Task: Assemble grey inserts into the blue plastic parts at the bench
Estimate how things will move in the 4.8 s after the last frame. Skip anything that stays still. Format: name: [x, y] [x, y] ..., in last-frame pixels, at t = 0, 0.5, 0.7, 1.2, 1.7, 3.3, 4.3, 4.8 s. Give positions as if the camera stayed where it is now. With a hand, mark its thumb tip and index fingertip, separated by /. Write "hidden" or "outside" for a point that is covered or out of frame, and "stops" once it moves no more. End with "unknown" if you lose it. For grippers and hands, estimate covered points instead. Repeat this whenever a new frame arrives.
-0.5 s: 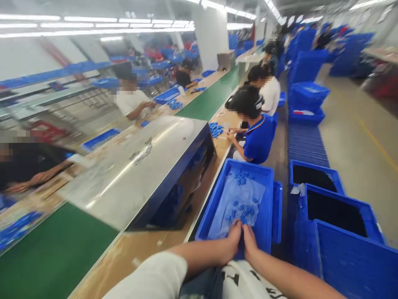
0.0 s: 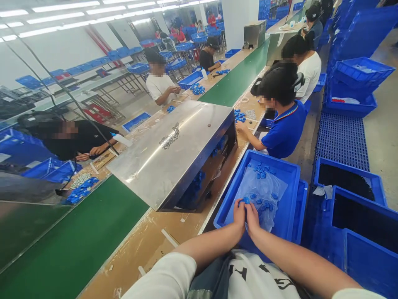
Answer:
large handful of blue plastic parts: [261, 171] [261, 171] [261, 171] [260, 168] [262, 170] [283, 173] [261, 185] [256, 191]
left hand: [244, 204]/[244, 200] [220, 174]/[218, 171] [241, 210]/[243, 203] [259, 171]/[258, 162] [262, 175]/[262, 165] [259, 163]/[258, 165] [254, 184]/[259, 189] [246, 186]/[253, 193]
right hand: [246, 205]/[243, 202] [234, 159]/[233, 160] [265, 191]/[265, 193] [256, 176]/[259, 165] [260, 176]/[264, 170] [289, 174]/[283, 170] [258, 198]/[255, 189] [266, 193]/[267, 193]

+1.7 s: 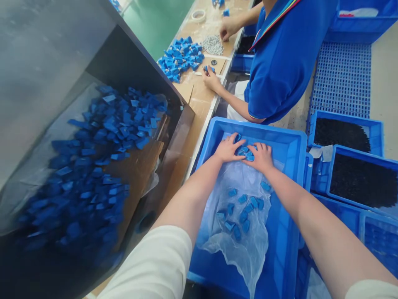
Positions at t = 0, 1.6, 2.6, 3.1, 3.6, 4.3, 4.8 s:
large handful of blue plastic parts: [244, 151] [284, 159] [241, 217] [232, 219] hidden hidden hidden
small handful of blue plastic parts: hidden hidden hidden hidden [217, 257] [246, 214] [240, 213]
left hand: [245, 157]/[244, 140] [238, 142]/[237, 144] [228, 194]/[241, 199] [215, 196]/[230, 205] [62, 165]/[104, 148] [249, 236]/[253, 221] [239, 224]/[247, 223]
right hand: [243, 159]/[248, 147] [292, 155]/[282, 150] [238, 225]/[231, 208] [254, 202]/[256, 198] [140, 120]/[153, 117] [255, 214]/[252, 197] [259, 201]/[258, 192]

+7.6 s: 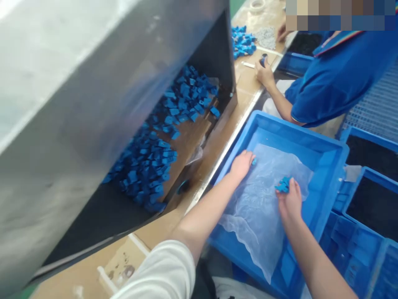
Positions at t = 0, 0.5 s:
small bunch of blue plastic parts: [284, 185] [227, 171]
left hand: [254, 157]/[252, 160] [223, 153]/[227, 163]
right hand: [291, 178]/[288, 179] [262, 155]/[261, 146]

